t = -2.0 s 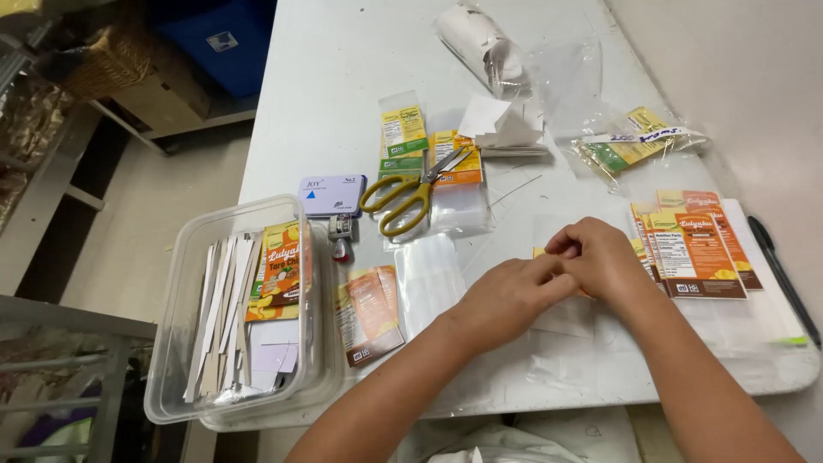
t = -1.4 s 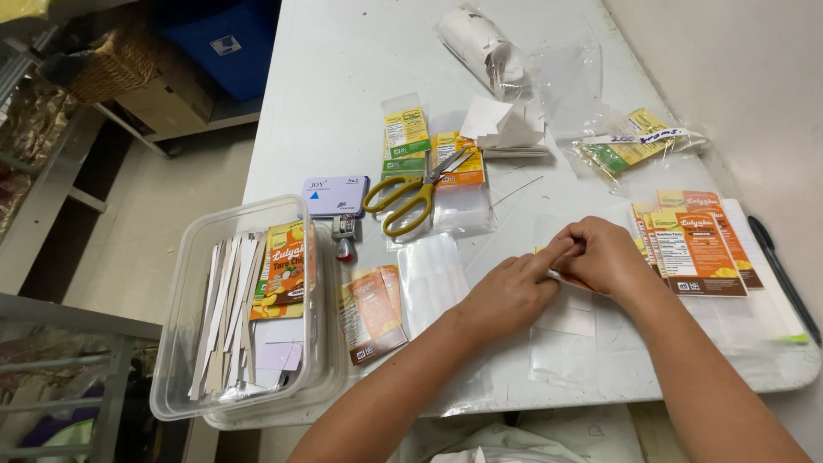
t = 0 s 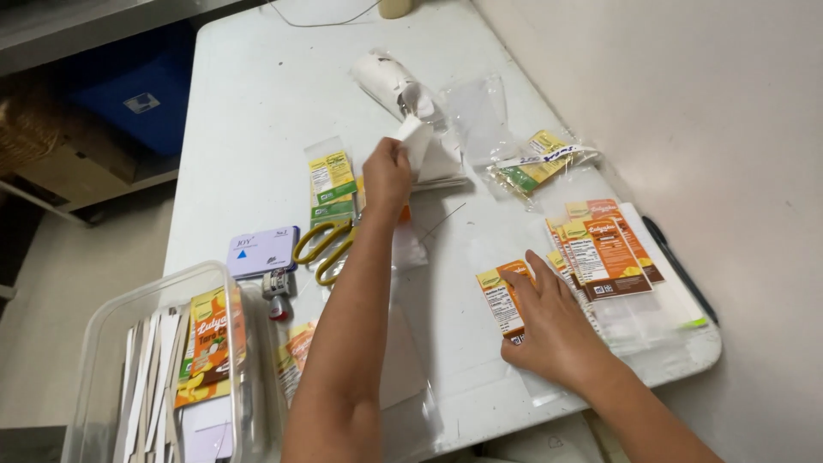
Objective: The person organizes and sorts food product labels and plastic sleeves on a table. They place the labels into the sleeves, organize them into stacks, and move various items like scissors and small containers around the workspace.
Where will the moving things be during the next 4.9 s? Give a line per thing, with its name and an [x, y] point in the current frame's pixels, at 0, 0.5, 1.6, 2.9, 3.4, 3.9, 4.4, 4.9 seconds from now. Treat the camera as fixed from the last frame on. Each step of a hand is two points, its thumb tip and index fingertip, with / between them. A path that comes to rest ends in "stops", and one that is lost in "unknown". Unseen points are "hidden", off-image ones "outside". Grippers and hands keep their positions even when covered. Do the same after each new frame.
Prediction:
orange product label: [511, 300] [505, 292] [593, 273] stops
clear plastic sleeve: [517, 322] [516, 308] [599, 290] stops
white backing paper: [414, 139] [426, 154] stops
orange product label: [298, 354] [298, 354] [298, 354] [293, 372] [299, 368] [289, 375] [436, 367] [467, 381]
clear plastic sleeve: [392, 358] [392, 358] [379, 369] [465, 332] [466, 346] [460, 350] stops
left hand: [399, 151]/[405, 152] [414, 171]/[424, 143] outside/[404, 393] [312, 421]/[313, 379] [307, 414]/[320, 394] [292, 423]/[313, 399] [427, 410]/[422, 382] [441, 351]/[441, 344]
right hand: [513, 347]/[504, 273] [511, 345]/[514, 257] [487, 347]/[477, 311] [496, 331]/[490, 284] [502, 335]/[483, 312] [491, 336]/[479, 300] [456, 328]/[448, 315] [443, 335]/[446, 325]

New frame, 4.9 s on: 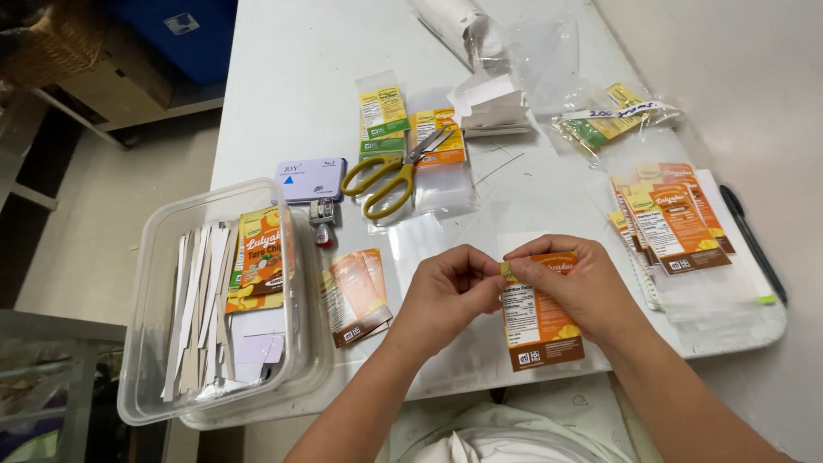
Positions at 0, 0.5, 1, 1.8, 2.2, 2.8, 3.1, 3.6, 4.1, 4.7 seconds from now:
orange product label: [541, 311] [552, 309] [554, 306] [561, 295] [565, 304] [566, 312] [532, 261] [523, 251] [543, 237] [548, 237]
white backing paper: hidden hidden hidden hidden hidden hidden hidden [524, 245] [554, 239] [560, 241]
left hand: [506, 285]/[504, 280] [507, 276]/[509, 277] [514, 278]/[512, 278] [508, 279]/[507, 279] [508, 279]/[511, 283] [512, 284]/[511, 293] [494, 263]/[497, 273] [520, 278]/[522, 279] [516, 253]/[514, 261] [507, 254]/[527, 239]
right hand: [507, 271]/[507, 264] [513, 275]/[515, 267] [515, 279]/[517, 269] [519, 280]/[519, 275] [524, 282]/[520, 276] [520, 291]/[518, 281] [518, 265]/[557, 191] [542, 270]/[541, 245] [564, 261]/[557, 247] [567, 268]/[547, 224]

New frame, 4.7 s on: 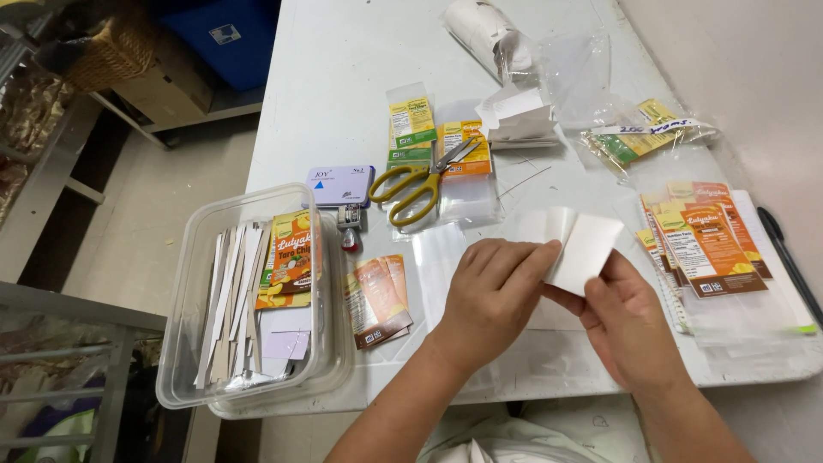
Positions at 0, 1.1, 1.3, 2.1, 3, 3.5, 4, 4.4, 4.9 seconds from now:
orange product label: [572, 247] [554, 279] [555, 281] [555, 282] [556, 284] [554, 283] [557, 287] [556, 271] [553, 271]
white backing paper: [584, 252] hidden hidden hidden hidden hidden hidden hidden [567, 290]
left hand: [530, 262]/[551, 249] [525, 290]/[534, 271] [529, 298]/[534, 273] [531, 299]/[535, 275] [533, 297]/[535, 267] [536, 298]/[538, 265] [533, 309]/[532, 283] [549, 295]/[549, 295] [551, 313]/[547, 309]
right hand: [590, 279]/[571, 235] [568, 292]/[576, 266] [570, 297]/[576, 267] [573, 299]/[577, 268] [575, 298]/[575, 264] [571, 296]/[568, 265] [541, 257]/[541, 247] [534, 266]/[540, 256] [535, 269]/[537, 258]

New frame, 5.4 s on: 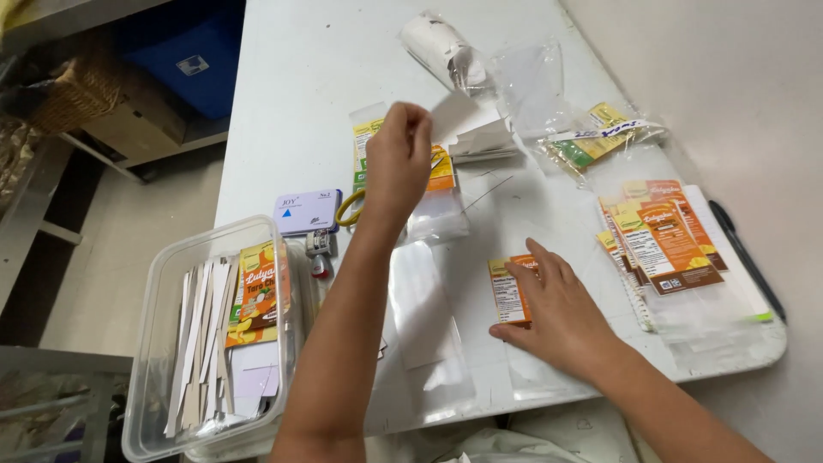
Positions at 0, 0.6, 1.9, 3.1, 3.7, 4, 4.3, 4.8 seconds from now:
orange product label: [518, 289] [531, 286] [650, 238] stops
clear plastic sleeve: [525, 310] [537, 302] [655, 256] stops
orange product label: [348, 322] [348, 322] [339, 325] [531, 325] [550, 350] stops
clear plastic sleeve: [424, 325] [424, 325] [424, 329] [517, 308] stops
left hand: [423, 123]/[428, 127] [465, 186]/[462, 155] [351, 371]/[362, 340] [525, 382]/[527, 343] [507, 313]/[512, 311] stops
right hand: [495, 332]/[509, 262] [524, 336]/[542, 236] [440, 427]/[425, 361] [545, 297]/[520, 288] [519, 312]/[521, 304] stops

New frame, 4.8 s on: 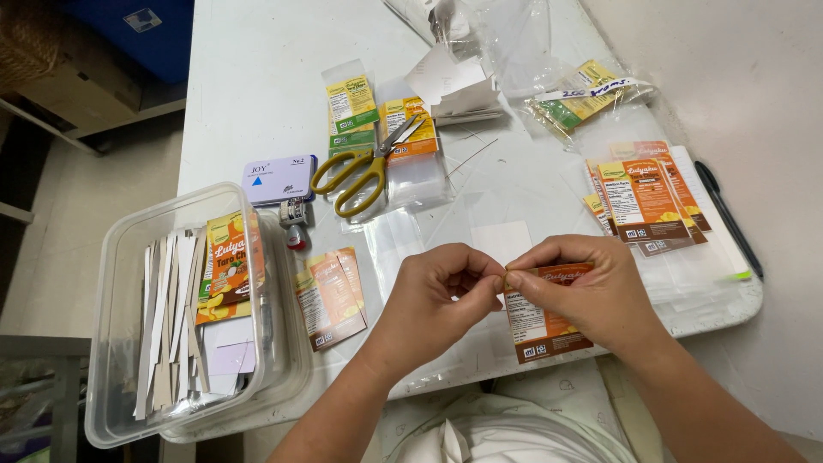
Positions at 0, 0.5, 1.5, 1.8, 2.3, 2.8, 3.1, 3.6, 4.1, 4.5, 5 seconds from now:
left hand: [502, 280]/[503, 281] [501, 278]/[500, 280] [495, 279]/[500, 280] [488, 274]/[494, 275] [491, 282]/[500, 282] [495, 278]/[497, 281] [491, 272]/[488, 279] [489, 268]/[488, 283] [492, 270]/[488, 280] [497, 277]/[497, 279] [497, 281]/[505, 290]

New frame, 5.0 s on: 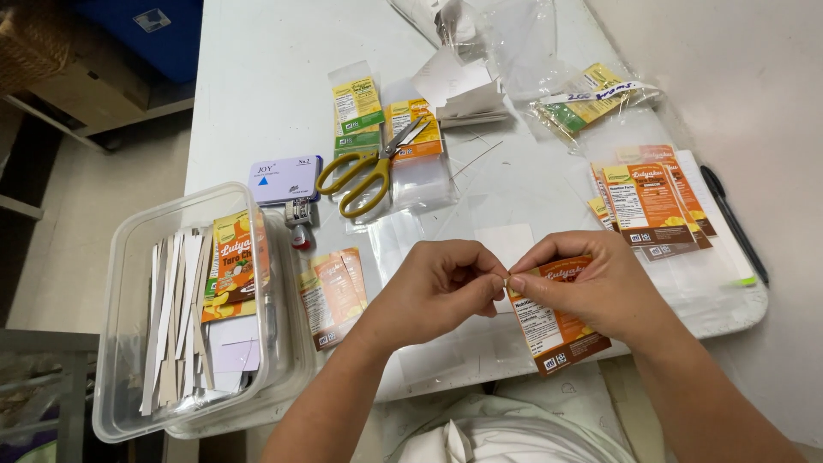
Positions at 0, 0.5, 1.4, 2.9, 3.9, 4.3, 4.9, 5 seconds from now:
orange product label: [559, 314] [552, 302] [513, 248] [519, 282] [513, 265] stops
left hand: [499, 283]/[508, 292] [496, 279]/[495, 287] [531, 293]/[505, 267] [498, 267]/[501, 268] [492, 290]/[490, 262] [493, 290]/[489, 263] [494, 286]/[492, 254] [494, 287]/[492, 254]
right hand: [510, 288]/[513, 277] [509, 279]/[514, 257] [528, 271]/[524, 255] [524, 268]/[530, 270] [529, 279]/[533, 256] stops

